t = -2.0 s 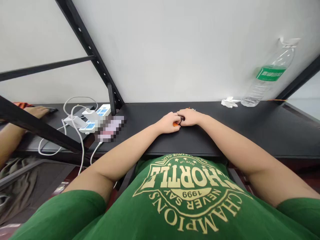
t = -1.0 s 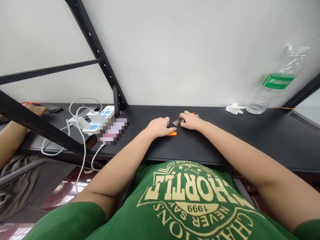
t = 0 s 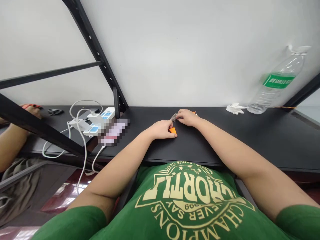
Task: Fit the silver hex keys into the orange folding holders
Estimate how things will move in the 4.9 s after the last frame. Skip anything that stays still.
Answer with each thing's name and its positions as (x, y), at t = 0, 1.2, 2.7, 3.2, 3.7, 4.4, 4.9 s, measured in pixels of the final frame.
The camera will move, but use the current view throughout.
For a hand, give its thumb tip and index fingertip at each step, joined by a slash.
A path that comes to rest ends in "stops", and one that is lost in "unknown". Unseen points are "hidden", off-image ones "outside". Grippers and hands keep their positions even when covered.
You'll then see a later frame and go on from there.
orange hex key holder: (173, 131) (167, 113) (163, 116) (166, 117) (176, 121) (169, 114) (166, 115)
left hand: (177, 137)/(171, 131) (167, 113)/(164, 112) (165, 114)/(163, 112) (169, 115)/(167, 114) (176, 119)/(174, 118) (170, 116)/(167, 114) (168, 117)/(163, 118)
right hand: (180, 119)/(175, 120) (180, 121)/(179, 123) (184, 112)/(182, 111) (181, 113)/(178, 115) (178, 117)/(172, 112) (178, 116)/(176, 117) (178, 112)/(177, 112)

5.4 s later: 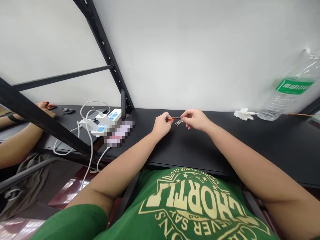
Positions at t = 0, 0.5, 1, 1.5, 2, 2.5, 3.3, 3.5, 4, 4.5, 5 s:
left hand: (173, 121)/(171, 122) (174, 121)/(174, 122) (173, 121)/(174, 122) (173, 122)/(175, 122) (176, 119)/(176, 119) (172, 119)/(174, 117) (172, 117)/(169, 116) (171, 118)/(168, 116) (172, 120)/(173, 120) (175, 123)/(178, 122) (176, 119)/(178, 115)
right hand: (182, 121)/(182, 120) (184, 122)/(185, 120) (185, 121)/(186, 120) (185, 121)/(185, 120) (175, 114)/(182, 118) (185, 118)/(181, 118) (184, 121)/(181, 122) (184, 122)/(183, 122) (185, 121)/(183, 118) (184, 123)/(182, 123) (187, 119)/(183, 118)

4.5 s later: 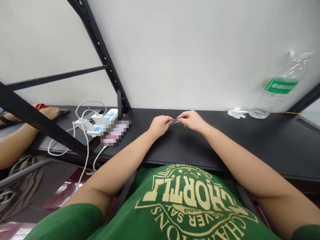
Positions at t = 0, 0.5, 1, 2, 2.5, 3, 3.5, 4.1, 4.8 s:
silver hex key: hidden hidden (184, 122) (178, 118) (174, 117) (172, 117) hidden hidden hidden
left hand: (171, 122)/(174, 121) (171, 118)/(174, 114) (170, 119)/(173, 119) (171, 123)/(176, 119) (176, 120)/(170, 117) (174, 119)/(174, 119) (174, 122)/(170, 121) (173, 122)/(171, 117) (176, 123)/(174, 114)
right hand: (179, 121)/(178, 121) (182, 118)/(179, 117) (188, 126)/(188, 124) (178, 118)/(179, 119) (174, 116)/(178, 120) (174, 119)/(174, 120) (178, 118)/(177, 120) (181, 121)/(178, 122) (189, 128)/(191, 127)

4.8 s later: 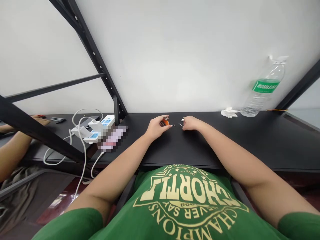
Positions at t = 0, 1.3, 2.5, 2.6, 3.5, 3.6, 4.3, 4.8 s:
orange hex key holder: (165, 123) (166, 123) (168, 127) (168, 126) (170, 128) (170, 129) (171, 127) (172, 129)
small silver hex key: (181, 125) (173, 125) (171, 125) (171, 124) (171, 123) (171, 124) hidden hidden
left hand: (171, 126)/(169, 117) (170, 127)/(169, 118) (172, 130)/(172, 124) (172, 130)/(172, 124) (174, 132)/(172, 119) (174, 134)/(174, 120) (176, 131)/(172, 123) (177, 133)/(171, 126)
right hand: (185, 130)/(186, 129) (177, 129)/(177, 128) (168, 127)/(172, 126) (168, 127)/(172, 126) (170, 127)/(174, 130) (170, 126)/(174, 129) (178, 125)/(175, 125) (178, 124)/(177, 126)

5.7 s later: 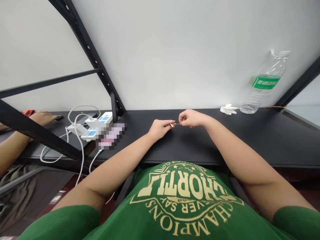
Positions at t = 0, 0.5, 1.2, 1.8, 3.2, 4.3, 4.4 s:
orange hex key holder: (173, 125) (173, 125) (171, 124) (169, 121) (159, 118) (163, 119) (163, 119)
small silver hex key: (178, 124) (178, 122) (176, 117) (169, 117) hidden hidden hidden
left hand: (172, 125)/(175, 123) (172, 126)/(175, 124) (174, 126)/(169, 121) (169, 119)/(167, 118) (167, 120)/(161, 113) (168, 122)/(164, 111) (168, 122)/(165, 114)
right hand: (183, 126)/(183, 125) (183, 124)/(182, 123) (171, 114)/(177, 116) (168, 114)/(170, 121) (172, 124)/(171, 125) (180, 129)/(178, 128) (180, 130)/(179, 129)

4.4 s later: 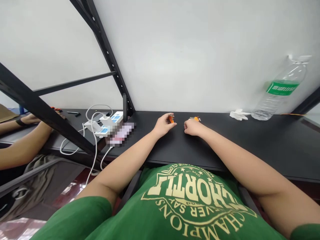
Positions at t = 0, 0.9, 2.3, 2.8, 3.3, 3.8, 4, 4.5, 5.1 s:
orange holder with silver hex keys: (197, 119) (197, 119) (197, 119) (197, 119) (197, 119) (195, 119) (189, 123) (178, 129) (178, 129)
tiny silver hex key: hidden (179, 126) (177, 122) (174, 117) hidden hidden hidden hidden hidden
left hand: (177, 124)/(174, 115) (178, 126)/(176, 117) (179, 124)/(176, 118) (177, 124)/(176, 120) (176, 124)/(174, 119) (173, 129)/(172, 121) (172, 124)/(171, 118) (180, 132)/(179, 130) (179, 132)/(178, 129)
right hand: (188, 132)/(186, 131) (183, 129)/(181, 129) (177, 121)/(179, 124) (176, 124)/(172, 117) (175, 127)/(171, 121) (197, 120)/(198, 120) (191, 123)/(192, 123) (181, 127)/(182, 129) (182, 127)/(184, 126)

